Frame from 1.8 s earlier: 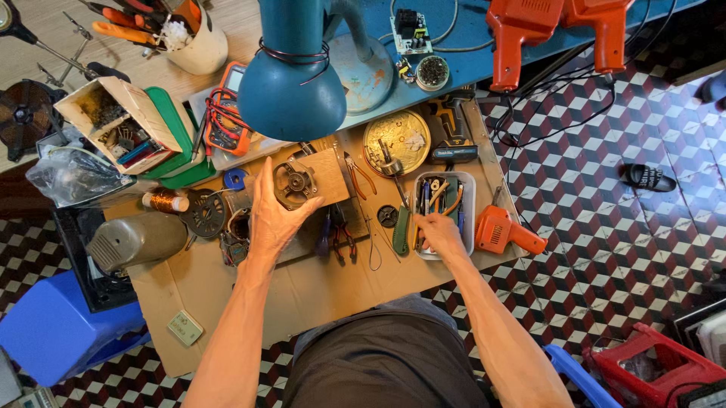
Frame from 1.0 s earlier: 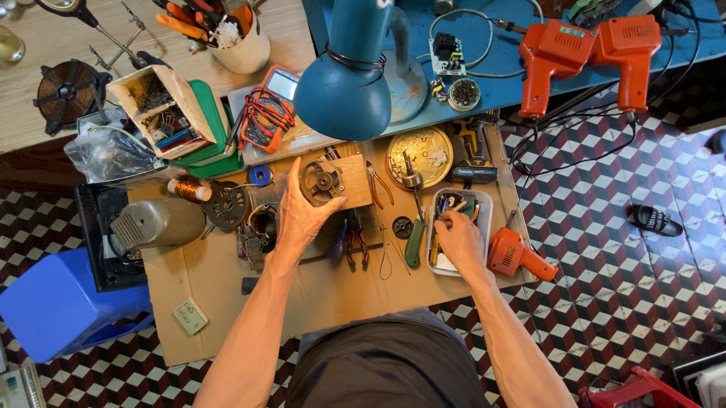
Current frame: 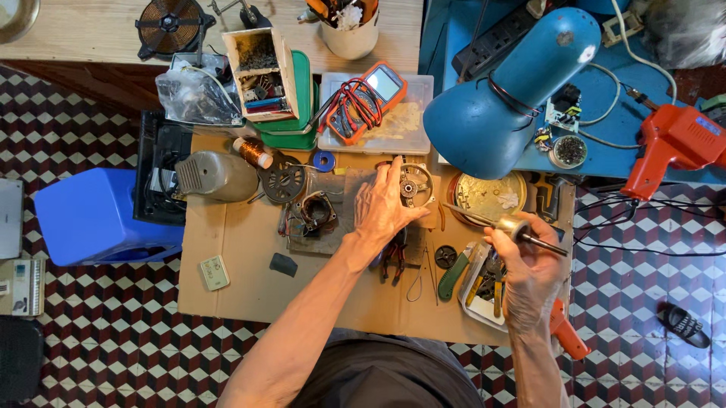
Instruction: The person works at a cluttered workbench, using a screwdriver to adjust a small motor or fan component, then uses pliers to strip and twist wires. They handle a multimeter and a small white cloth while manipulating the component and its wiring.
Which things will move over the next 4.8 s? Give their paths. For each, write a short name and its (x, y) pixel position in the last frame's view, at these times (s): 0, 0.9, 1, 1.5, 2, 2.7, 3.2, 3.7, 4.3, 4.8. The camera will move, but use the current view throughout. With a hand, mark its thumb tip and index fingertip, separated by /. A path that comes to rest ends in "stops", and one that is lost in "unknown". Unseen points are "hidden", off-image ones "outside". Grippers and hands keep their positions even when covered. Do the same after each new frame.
round metal motor end cover: (411, 187) (412, 185) (412, 186) (413, 185) (414, 186) (414, 186) (415, 188) (406, 188) (401, 191) (399, 197)
motor rotor with long shaft: (513, 228) (498, 206) (493, 204) (462, 200) (454, 196) (448, 201) (449, 209) (509, 225) (504, 257) (504, 256)
left hand: (425, 214)/(397, 157) (425, 214)/(401, 158) (425, 214)/(402, 159) (425, 214)/(402, 158) (423, 215)/(404, 159) (425, 215)/(403, 158) (426, 217)/(406, 157) (413, 215)/(397, 160) (414, 204)/(398, 176) (392, 186)/(402, 188)
right hand: (500, 233)/(517, 213) (497, 201)/(494, 197) (489, 201)/(496, 195) (447, 203)/(467, 190) (436, 200)/(458, 183) (428, 206)/(450, 187) (426, 214)/(452, 197) (495, 232)/(513, 221) (517, 268)/(499, 263) (504, 258)/(487, 254)

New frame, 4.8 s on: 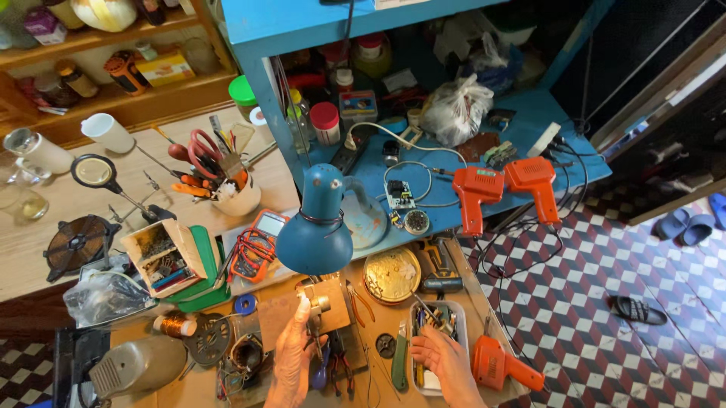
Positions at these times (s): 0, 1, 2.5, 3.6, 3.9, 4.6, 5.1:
round metal motor end cover: (314, 314) (343, 299) (328, 317) (335, 321) (334, 321) (334, 325) (386, 343)
motor rotor with long shaft: (437, 326) (452, 329) stops
left hand: (301, 307)/(317, 306) (310, 294)/(356, 290) (282, 311)/(347, 312) (284, 314)/(349, 301) (281, 314)/(347, 301) (297, 311)/(342, 300) (352, 324)/(393, 328)
right hand: (431, 328)/(421, 331) (391, 290)/(387, 286) (332, 370)/(347, 320) (336, 385)/(356, 333) (334, 388)/(353, 335) (335, 386)/(358, 337) outside/(435, 374)

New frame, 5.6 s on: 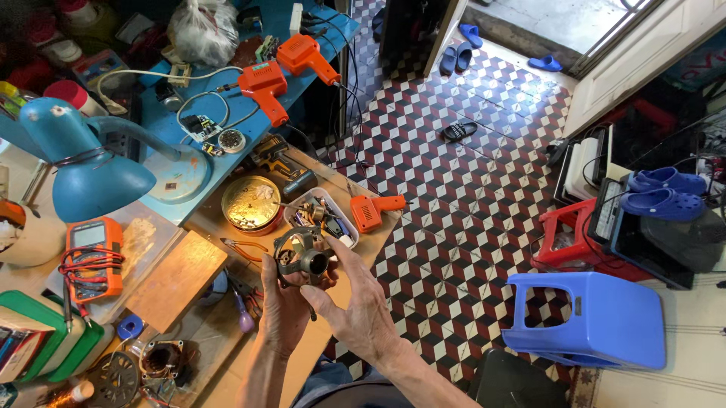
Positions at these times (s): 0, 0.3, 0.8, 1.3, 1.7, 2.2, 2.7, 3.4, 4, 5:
round metal motor end cover: (304, 256) (333, 279) (327, 288) (275, 303) (258, 315) (214, 309) (210, 315) (203, 314) (188, 316) (154, 317)
left hand: (262, 261)/(315, 254) (302, 291)/(334, 274) (302, 302)/(319, 280) (266, 314)/(271, 297) (249, 327)/(265, 309) (216, 323)/(190, 306) (239, 323)/(184, 304) (238, 323)/(171, 303) (228, 324)/(158, 309) (205, 324)/(107, 307)
right hand: (309, 292)/(332, 238) (339, 305)/(354, 251) (340, 333)/(358, 277) (268, 380)/(298, 314) (256, 375)/(284, 319) (237, 371)/(265, 314) (232, 368)/(261, 314) (227, 366)/(258, 313) (224, 365)/(252, 314) (197, 383)/(224, 324)

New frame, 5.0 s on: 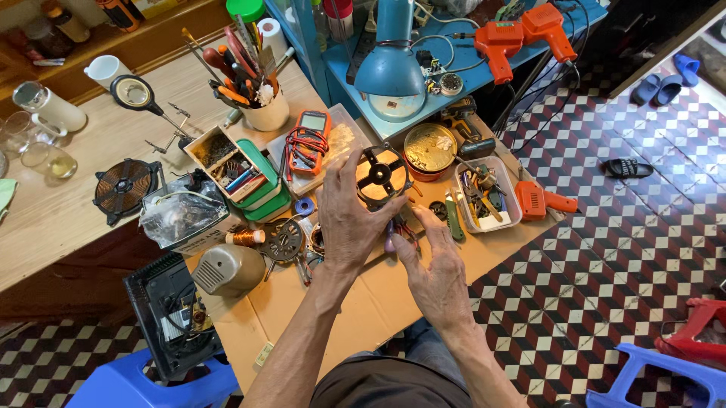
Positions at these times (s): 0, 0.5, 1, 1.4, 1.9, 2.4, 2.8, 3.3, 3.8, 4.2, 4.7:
round metal motor end cover: (380, 175) (381, 177) (380, 171) (380, 168) (378, 166) (378, 165) (376, 166) (348, 215) (307, 257) (367, 241) (315, 291)
left hand: (407, 202)/(359, 149) (409, 206)/(363, 156) (412, 203)/(357, 148) (412, 198)/(357, 144) (411, 196)/(353, 144) (407, 194)/(354, 142) (404, 193)/(353, 143) (377, 224)/(329, 204) (284, 265)/(300, 254) (338, 247)/(366, 237) (290, 314)/(332, 283)
right hand: (395, 239)/(419, 210) (395, 238)/(420, 207) (395, 240)/(418, 209) (394, 240)/(416, 209) (391, 240)/(416, 210) (393, 242)/(417, 211) (389, 242)/(416, 211) (396, 247)/(416, 219) (357, 255)/(365, 221) (398, 232)/(399, 206) (375, 246)/(365, 226)

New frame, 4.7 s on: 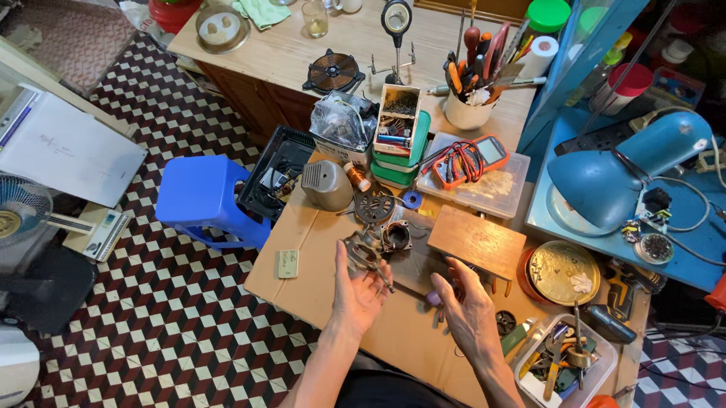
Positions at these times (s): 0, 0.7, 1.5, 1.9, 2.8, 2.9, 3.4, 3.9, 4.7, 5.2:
round metal motor end cover: (365, 253) (304, 208) (331, 190) (385, 206) (507, 244) (509, 245) (533, 241) (532, 233) (537, 233) (541, 231)
left hand: (336, 245)/(381, 262) (273, 193)/(319, 200) (307, 169)/(350, 187) (360, 181)/(412, 206) (491, 214)/(537, 255) (494, 211)/(536, 256) (523, 266)/(516, 208) (543, 262)/(529, 187) stops
right hand: (436, 279)/(449, 259) (445, 279)/(458, 273) (461, 323)/(473, 328) (489, 309)/(495, 306) (553, 258)/(538, 246) (552, 259)/(540, 245) (559, 256)/(570, 243) (546, 253)/(560, 246) (539, 253)/(559, 247) (539, 254)/(562, 248)

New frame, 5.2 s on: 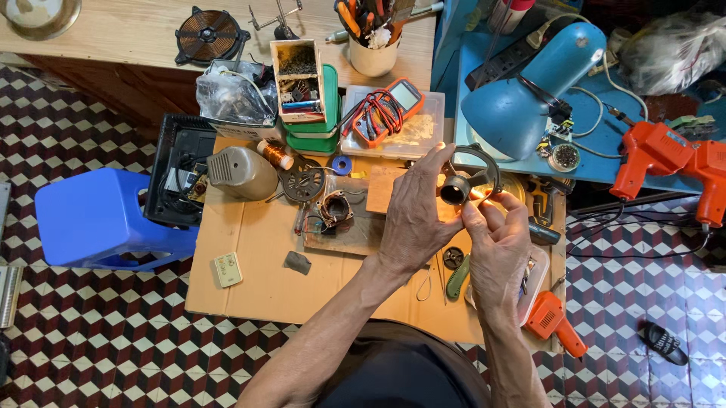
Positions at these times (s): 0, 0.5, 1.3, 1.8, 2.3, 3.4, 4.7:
round metal motor end cover: (467, 178) (470, 176) (415, 188) (407, 196) (398, 200) stops
clear plastic bottle with yellow cap: hidden hidden outside outside outside outside (509, 115)
left hand: (476, 212)/(448, 147) (473, 211)/(450, 146) (430, 209)/(413, 156) (417, 214)/(407, 168) (441, 150)/(423, 107) (408, 133)/(389, 110) (470, 188)/(429, 121)
right hand: (470, 209)/(488, 195) (471, 207)/(486, 194) (454, 231)/(472, 212) (475, 276)/(486, 271) (612, 103)/(607, 95) outside (530, 115)/(554, 89)

